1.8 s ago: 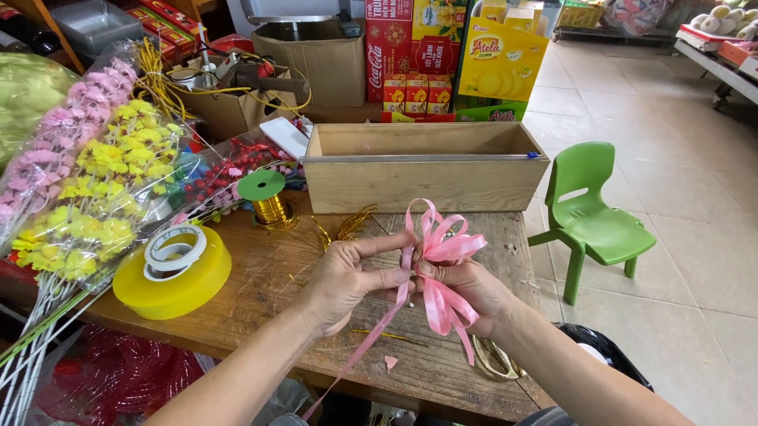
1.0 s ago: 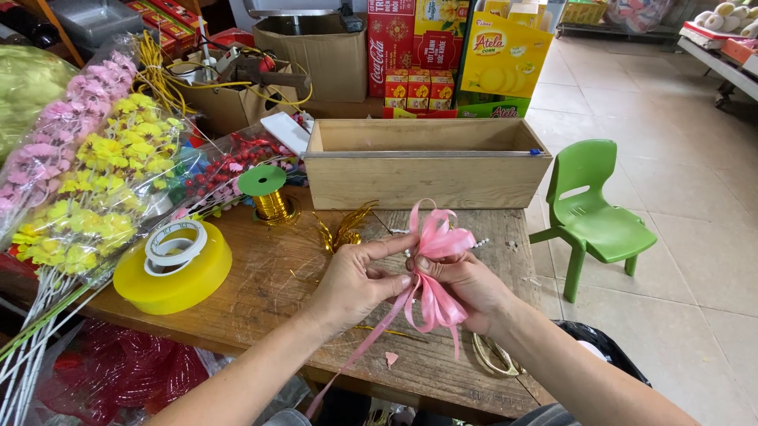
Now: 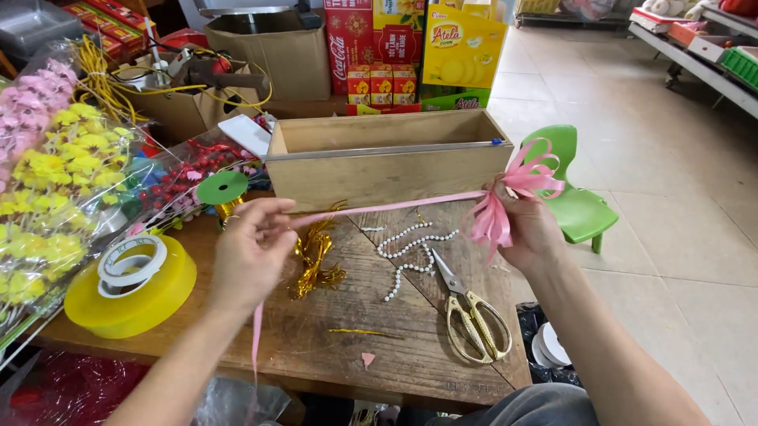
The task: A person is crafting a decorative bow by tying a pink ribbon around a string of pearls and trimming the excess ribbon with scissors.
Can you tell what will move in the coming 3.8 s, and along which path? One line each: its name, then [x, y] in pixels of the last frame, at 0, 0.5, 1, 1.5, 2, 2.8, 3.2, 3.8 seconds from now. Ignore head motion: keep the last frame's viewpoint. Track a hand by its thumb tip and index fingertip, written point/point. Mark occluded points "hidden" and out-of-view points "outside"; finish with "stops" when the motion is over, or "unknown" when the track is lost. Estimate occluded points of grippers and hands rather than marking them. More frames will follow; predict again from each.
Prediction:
pink ribbon bow: [507, 193] [478, 200] [469, 203] [463, 204] [463, 203] [457, 243] [418, 256] [406, 265]
left hand: [301, 244]/[298, 206] [394, 247]/[407, 250] [389, 253]/[404, 260] [383, 242]/[406, 264] [381, 254]/[396, 288] [354, 249]/[366, 260] [353, 250]/[348, 234] [377, 277]/[377, 243]
right hand: [495, 187]/[495, 180] [469, 195]/[464, 189] [460, 196]/[453, 190] [454, 201]/[448, 195] [456, 202]/[453, 196] [440, 242]/[442, 236] [409, 258]/[405, 248] [392, 266]/[390, 255]

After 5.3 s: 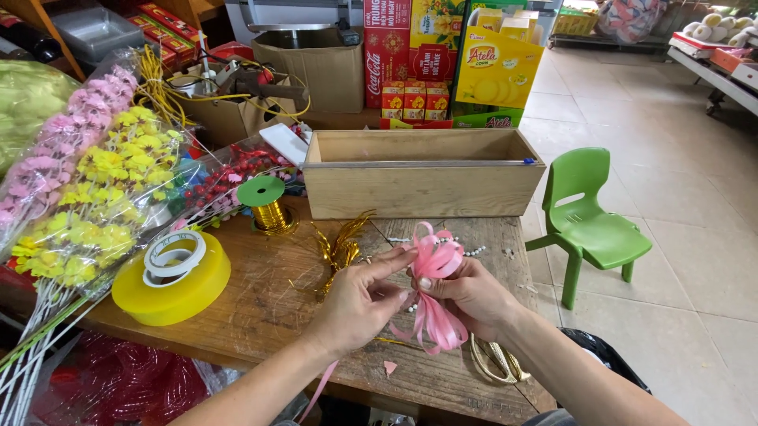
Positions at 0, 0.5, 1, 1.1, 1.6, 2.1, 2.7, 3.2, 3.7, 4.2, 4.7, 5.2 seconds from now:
pink ribbon bow: [429, 284] [430, 283] [428, 276] [425, 277] [418, 272] [355, 248] [326, 251] [346, 265] [379, 283] [376, 278] [377, 279] [387, 283]
gold twist tie: [392, 342] [392, 342] [392, 342] [392, 342] [392, 342] [392, 342] [388, 322] [385, 306] [396, 281] [385, 273] [384, 280] hidden
left hand: [413, 299]/[422, 254] [415, 301]/[423, 254] [424, 285]/[417, 274] [433, 285]/[415, 274] [417, 286]/[408, 270] [350, 239]/[349, 236] [323, 259]/[322, 252] [350, 269]/[348, 262] [380, 287]/[378, 274] [382, 280]/[372, 274] [378, 279]/[370, 274] [395, 295]/[397, 286]
right hand: [419, 285]/[421, 280] [416, 287]/[421, 283] [419, 278]/[413, 263] [413, 282]/[411, 269] [406, 272]/[410, 266] [395, 275]/[395, 264] [413, 313]/[407, 305] [393, 313]/[384, 309] [395, 289]/[384, 286] [389, 290]/[384, 276] [382, 301]/[376, 294] [391, 288]/[383, 286]

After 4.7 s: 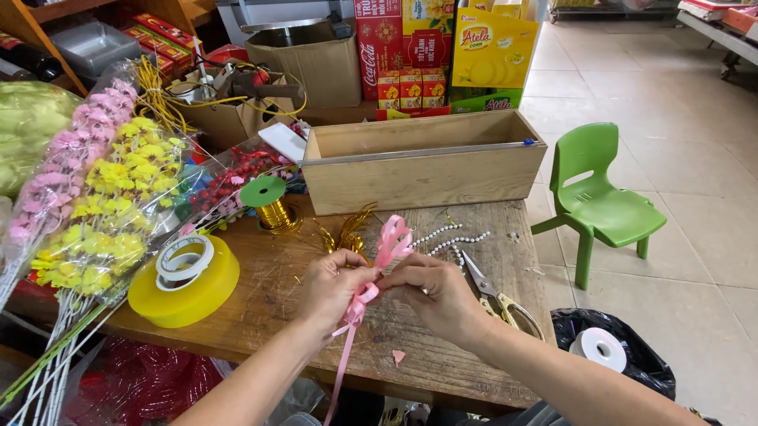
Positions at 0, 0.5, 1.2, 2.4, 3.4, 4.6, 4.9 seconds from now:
pink ribbon bow: [377, 272] [386, 276] [390, 274] [396, 288] [431, 262] [445, 270] [392, 258]
gold twist tie: [379, 273] hidden hidden hidden [436, 250] [404, 252] [397, 253]
left hand: [378, 271]/[370, 268] [396, 286]/[397, 277] [390, 280]/[392, 272] [417, 285]/[427, 273] [443, 261]/[423, 254] [432, 280]/[433, 276] [397, 260]/[382, 248]
right hand: [383, 293]/[376, 287] [389, 280]/[381, 278] [396, 280]/[388, 276] [401, 256]/[393, 254] [427, 214]/[421, 208] [423, 238]/[418, 242] [425, 264]/[416, 241]

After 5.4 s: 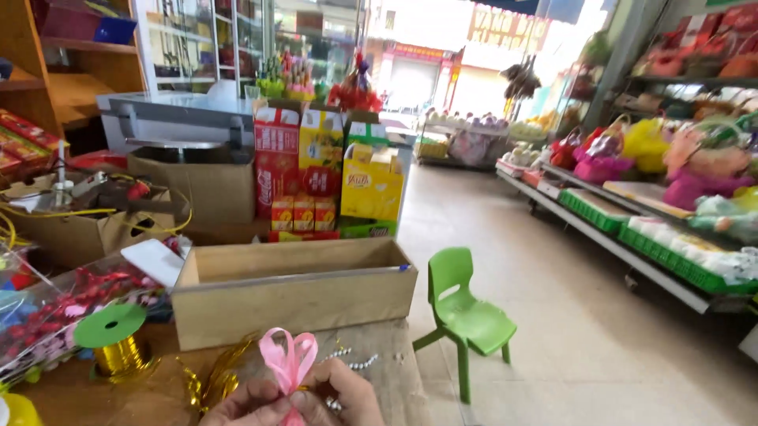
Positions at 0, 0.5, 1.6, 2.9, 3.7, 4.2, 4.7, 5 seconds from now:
pink ribbon bow: [290, 388] [294, 396] [296, 407] [308, 400] [298, 409] [300, 414] [287, 415] [284, 413]
gold twist tie: [301, 388] hidden [296, 407] [309, 397] hidden hidden [286, 413] [286, 411]
left hand: [283, 410]/[280, 394] [301, 397]/[291, 382] [292, 414]/[275, 401] [275, 397]/[266, 403] [286, 402]/[274, 406] outside outside/[259, 417] [276, 399]/[270, 396]
right hand: [294, 394]/[303, 396] [314, 404]/[308, 389] [299, 396]/[293, 393] [308, 378]/[309, 392] [300, 387]/[306, 397] [291, 389]/[303, 403] [278, 424]/[279, 416] [281, 414]/[285, 412]

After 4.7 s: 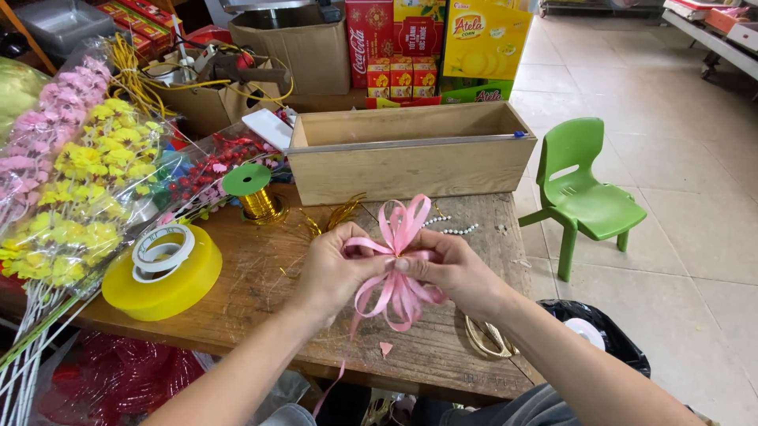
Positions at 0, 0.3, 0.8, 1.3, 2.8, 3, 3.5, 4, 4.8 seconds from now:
pink ribbon bow: [397, 258] [394, 257] [395, 254] [392, 269] [393, 273] [389, 266] [386, 261] [388, 263] [400, 257]
gold twist tie: [396, 257] [395, 255] [398, 251] hidden [394, 275] [391, 266] [387, 260] [389, 263] [403, 255]
left hand: [392, 267]/[371, 257] [385, 244]/[379, 242] [392, 264]/[391, 253] [404, 266]/[400, 256] [397, 267]/[391, 259] [387, 257]/[385, 254] [375, 245]/[377, 245] [379, 246]/[382, 251] [394, 243]/[385, 251]
right hand: [389, 264]/[389, 258] [391, 256]/[395, 256] [418, 235]/[407, 239] [404, 243]/[399, 238] [411, 234]/[407, 218] [423, 229]/[416, 233] [414, 238]/[407, 227] [417, 231]/[413, 234] [412, 234]/[443, 246]

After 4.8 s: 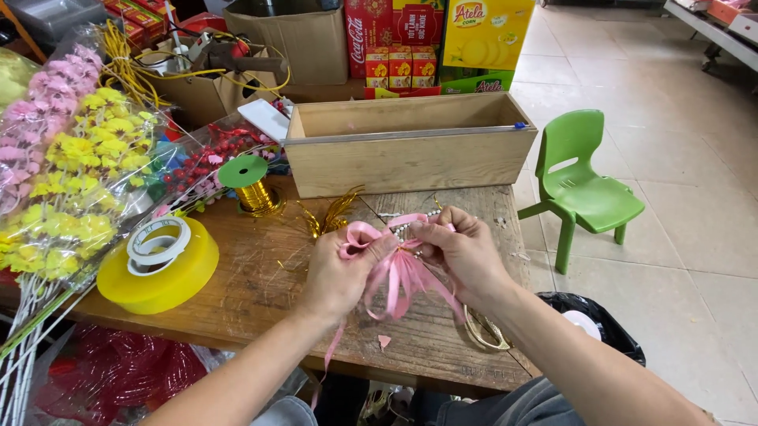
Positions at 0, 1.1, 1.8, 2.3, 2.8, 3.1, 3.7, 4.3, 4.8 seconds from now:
pink ribbon bow: [399, 250] [391, 247] [428, 220] [391, 282] [389, 285] [391, 263] [378, 253] [383, 241] [373, 243]
gold twist tie: [402, 247] [394, 245] [433, 217] [395, 279] [392, 282] [388, 273] [379, 253] [384, 241] [378, 242]
left hand: [393, 236]/[383, 244] [393, 248]/[383, 231] [387, 286]/[392, 259] [364, 313]/[374, 300] [369, 336]/[380, 323] [382, 310]/[378, 305] [378, 256]/[375, 247] [383, 249]/[377, 241] [386, 250]/[373, 238]
right hand: [411, 227]/[443, 239] [417, 236]/[407, 222] [453, 215]/[447, 209] [461, 242]/[461, 229] [402, 268]/[409, 254] [391, 262]/[393, 258] [377, 244]/[379, 245] [379, 230]/[381, 231] [379, 241]/[375, 233]

